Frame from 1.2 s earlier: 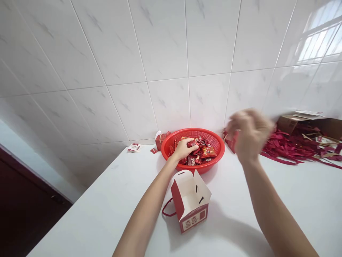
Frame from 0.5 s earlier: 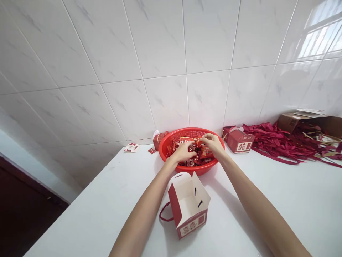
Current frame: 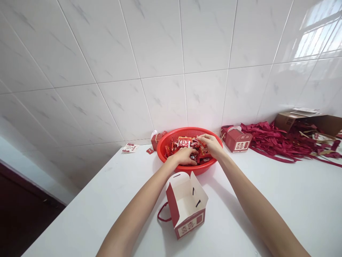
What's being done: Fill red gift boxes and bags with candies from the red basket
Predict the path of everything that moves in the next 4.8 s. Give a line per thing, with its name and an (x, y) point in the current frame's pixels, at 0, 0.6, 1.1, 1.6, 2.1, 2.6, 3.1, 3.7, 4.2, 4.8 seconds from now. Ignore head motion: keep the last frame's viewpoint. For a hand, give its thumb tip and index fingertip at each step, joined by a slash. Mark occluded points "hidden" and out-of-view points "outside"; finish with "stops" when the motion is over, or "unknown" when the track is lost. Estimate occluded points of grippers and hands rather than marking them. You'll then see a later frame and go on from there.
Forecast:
left hand: (196, 165)/(199, 155) (191, 149)/(192, 138) (198, 150)/(193, 135) (196, 146)/(194, 140) (188, 161)/(191, 160) (185, 163)/(187, 157) (189, 167)/(189, 160) (186, 145)/(183, 147) (186, 141)/(184, 141) (192, 145)/(190, 136)

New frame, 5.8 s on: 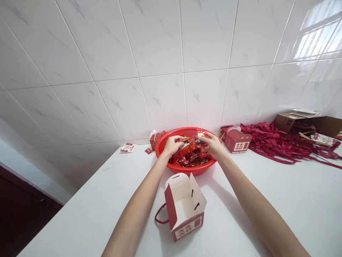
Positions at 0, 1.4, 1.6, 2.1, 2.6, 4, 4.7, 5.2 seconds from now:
handful of red wrapped candies: (201, 141) (201, 140) (201, 141) (200, 140) (198, 140) (193, 144) (182, 212) (182, 212)
left hand: (183, 144)/(186, 139) (186, 148)/(189, 139) (189, 152)/(191, 139) (190, 152)/(190, 154) (190, 138)/(191, 137) (190, 151)/(189, 144) (170, 191)/(179, 187) (171, 184)/(185, 177)
right hand: (197, 135)/(199, 134) (196, 138)/(198, 134) (197, 138)/(198, 135) (197, 136)/(198, 136) (195, 137)/(197, 136) (194, 139)/(192, 137) (177, 172)/(181, 174) (186, 169)/(185, 170)

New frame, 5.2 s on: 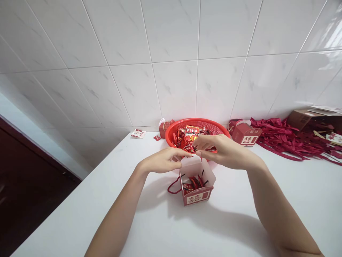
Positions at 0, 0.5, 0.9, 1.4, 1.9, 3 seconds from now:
red gift box with cord handle: (196, 184) (194, 184) (194, 184) (195, 185) (192, 190) (256, 145)
left hand: (181, 165)/(194, 161) (184, 170)/(189, 166) (186, 171)/(185, 163) (187, 183)/(186, 179) (189, 182)/(189, 181) (188, 178)/(190, 170)

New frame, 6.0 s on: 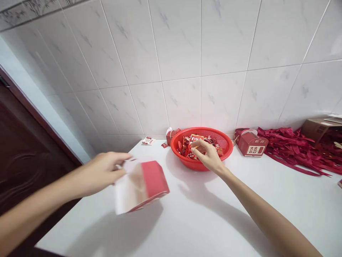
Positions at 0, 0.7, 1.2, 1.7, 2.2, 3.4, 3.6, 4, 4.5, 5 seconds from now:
handful of red candy packets: hidden hidden hidden (211, 141) (207, 140) (213, 136) (215, 135) (217, 133) (219, 133) (212, 136)
right hand: (192, 148)/(191, 148) (204, 159)/(204, 148) (204, 147)/(206, 151) (210, 134)/(209, 134) (206, 139)/(205, 136) (208, 137)/(212, 133) (210, 135)/(216, 132) (213, 132)/(216, 130) (216, 130)/(219, 130) (209, 133)/(210, 132)

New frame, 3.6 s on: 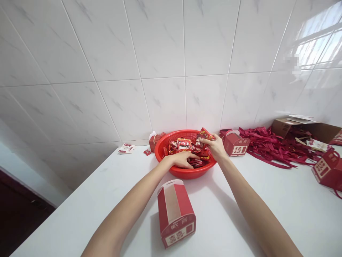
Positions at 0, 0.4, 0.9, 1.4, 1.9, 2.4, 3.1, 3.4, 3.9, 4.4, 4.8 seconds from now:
left hand: (193, 169)/(201, 162) (197, 168)/(200, 162) (192, 139)/(189, 147) (197, 144)/(193, 153) (196, 166)/(202, 165) (197, 168)/(202, 168) (185, 139)/(186, 143) (188, 138)/(187, 141) (176, 141)/(177, 142) (169, 149)/(177, 150) (166, 154)/(176, 154)
right hand: (199, 139)/(204, 136) (202, 136)/(204, 134) (205, 133)/(207, 133) (198, 137)/(199, 136) (202, 136)/(204, 134) (202, 136)/(204, 135) (206, 134)/(209, 133) (200, 136)/(203, 135) stops

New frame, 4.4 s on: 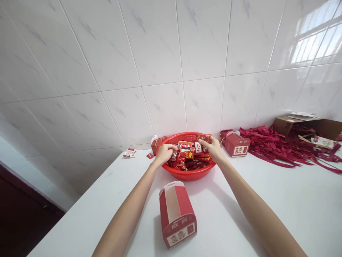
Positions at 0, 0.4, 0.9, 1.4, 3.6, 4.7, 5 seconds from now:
red gift box: (178, 215) (178, 215) (178, 215) (178, 215) (177, 211) (195, 207) (192, 211)
handful of red candy packets: (202, 143) (201, 144) (202, 144) (201, 144) (191, 153) (196, 174) (195, 181)
left hand: (170, 152)/(178, 153) (168, 157)/(177, 157) (164, 157)/(174, 155) (163, 156)/(169, 158) (167, 197)/(167, 202) (171, 194)/(183, 185) (170, 192)/(180, 185)
right hand: (198, 139)/(200, 138) (197, 139)/(200, 137) (197, 139)/(200, 137) (197, 140)/(199, 138) (186, 153)/(185, 141) (189, 174)/(195, 171) (189, 182)/(197, 179)

